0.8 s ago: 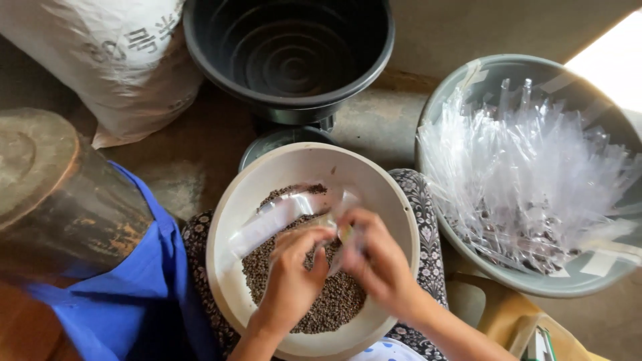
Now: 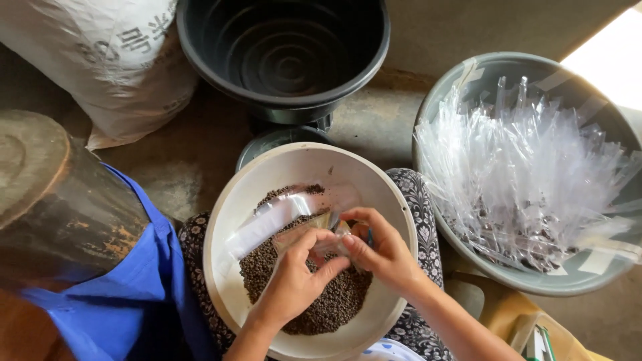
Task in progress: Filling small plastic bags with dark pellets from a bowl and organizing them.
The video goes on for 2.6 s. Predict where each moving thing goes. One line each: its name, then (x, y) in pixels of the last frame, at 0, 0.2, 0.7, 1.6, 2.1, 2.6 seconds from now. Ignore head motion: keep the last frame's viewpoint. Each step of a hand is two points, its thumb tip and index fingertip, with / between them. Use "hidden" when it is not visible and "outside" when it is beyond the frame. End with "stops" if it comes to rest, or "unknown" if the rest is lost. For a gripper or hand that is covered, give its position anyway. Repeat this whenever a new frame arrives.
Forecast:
small clear plastic bag with pellets: (332, 244) (302, 228) hidden hidden hidden hidden
small clear plastic bag: hidden hidden hidden (304, 216) (315, 223) (272, 284)
small scoop with blue handle: (367, 236) (342, 228) (337, 226) (328, 237) (339, 234) (328, 248)
left hand: (348, 264)/(341, 242) (252, 191)/(253, 188) (356, 263)/(357, 265) (306, 238)/(277, 205) (324, 232)/(326, 218) (301, 290)/(245, 278)
right hand: (347, 240)/(341, 215) (342, 264)/(343, 271) (493, 200)/(510, 189) (332, 232)/(328, 235) (323, 247)/(311, 210) (328, 266)/(323, 265)

